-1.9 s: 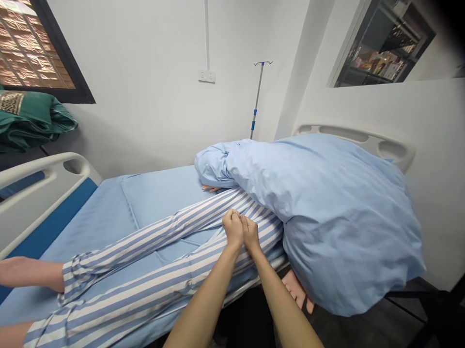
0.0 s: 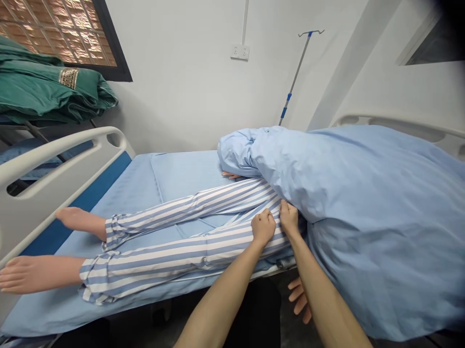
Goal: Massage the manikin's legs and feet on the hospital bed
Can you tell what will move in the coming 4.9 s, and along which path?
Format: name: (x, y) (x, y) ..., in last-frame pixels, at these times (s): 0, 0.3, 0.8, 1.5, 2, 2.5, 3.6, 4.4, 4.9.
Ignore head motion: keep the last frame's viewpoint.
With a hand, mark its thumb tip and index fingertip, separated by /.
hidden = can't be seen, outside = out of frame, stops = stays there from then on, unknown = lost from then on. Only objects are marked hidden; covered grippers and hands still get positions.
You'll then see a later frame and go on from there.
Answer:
left hand: (269, 215)/(273, 217) (268, 210)/(274, 214) (274, 211)/(280, 214) (228, 211)/(230, 216) (117, 245)/(123, 248) (106, 243)/(116, 244) (121, 245)/(128, 246) (126, 243)/(133, 244) (117, 239)/(120, 245)
right hand: (283, 199)/(282, 211) (284, 201)/(282, 212) (280, 201)/(280, 213) (275, 205)/(276, 217) (251, 206)/(252, 218) (114, 238)/(113, 251) (122, 240)/(122, 250) (109, 240)/(114, 250) (131, 236)/(129, 249)

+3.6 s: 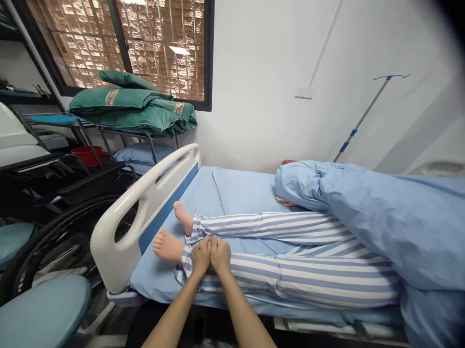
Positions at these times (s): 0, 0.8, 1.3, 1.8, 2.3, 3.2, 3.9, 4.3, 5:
left hand: (209, 243)/(211, 245) (214, 243)/(216, 245) (216, 238)/(218, 243) (220, 247)/(223, 251) (221, 245)/(224, 251) (230, 248)/(232, 253) (232, 243)/(233, 249) (233, 244)/(235, 251) (239, 239)/(240, 245)
right hand: (216, 239)/(211, 248) (217, 237)/(214, 246) (225, 238)/(220, 249) (230, 236)/(228, 249) (227, 242)/(223, 253) (235, 239)/(234, 252) (239, 239)/(234, 251) (241, 234)/(238, 247) (245, 237)/(240, 247)

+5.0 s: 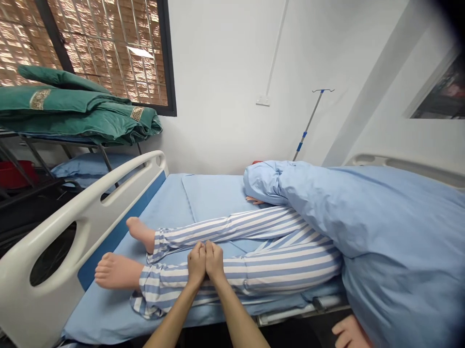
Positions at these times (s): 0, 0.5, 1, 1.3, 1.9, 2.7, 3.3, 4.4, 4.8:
left hand: (203, 245)/(204, 252) (206, 247)/(209, 252) (211, 238)/(212, 244) (211, 246)/(212, 252) (210, 246)/(211, 252) (217, 247)/(219, 253) (220, 242)/(222, 247) (233, 239)/(234, 246) (225, 247)/(227, 254)
right hand: (210, 242)/(204, 253) (211, 237)/(208, 251) (218, 239)/(211, 250) (217, 240)/(211, 251) (215, 244)/(210, 254) (222, 236)/(221, 248) (228, 238)/(222, 249) (236, 238)/(228, 247) (234, 237)/(231, 251)

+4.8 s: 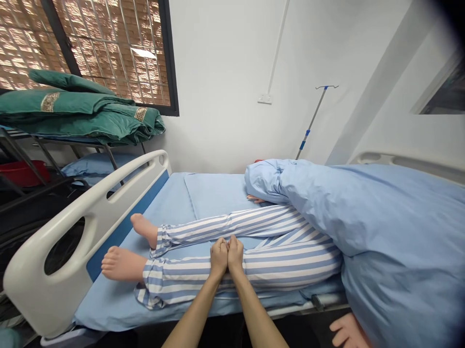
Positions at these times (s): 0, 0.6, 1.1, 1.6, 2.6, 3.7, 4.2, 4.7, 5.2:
right hand: (233, 235)/(229, 248) (229, 239)/(227, 251) (231, 240)/(229, 251) (230, 237)/(228, 248) (223, 238)/(226, 249) (227, 237)/(225, 249) stops

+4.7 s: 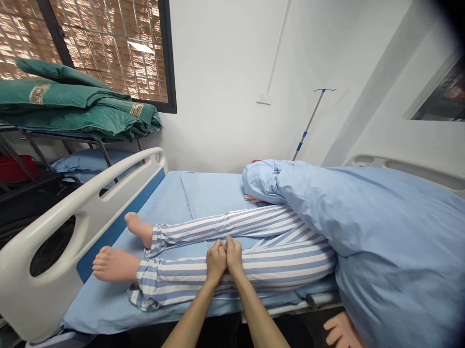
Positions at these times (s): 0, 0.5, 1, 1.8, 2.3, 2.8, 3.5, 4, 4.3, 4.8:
left hand: (220, 246)/(223, 252) (221, 245)/(222, 251) (222, 246)/(223, 253) (228, 239)/(229, 244) (224, 244)/(225, 251) (224, 242)/(223, 248) (226, 240)/(227, 247) (226, 239)/(226, 245) (225, 235)/(226, 239) (224, 242)/(226, 249)

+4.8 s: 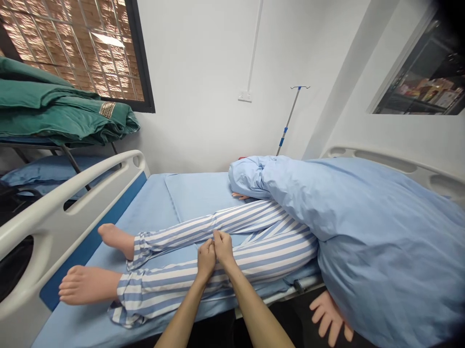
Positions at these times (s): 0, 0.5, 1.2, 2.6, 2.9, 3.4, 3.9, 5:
left hand: (213, 244)/(215, 250) (217, 235)/(217, 240) (214, 241)/(216, 247) (216, 246)/(217, 252) (216, 241)/(216, 245) (216, 244)/(216, 251) stops

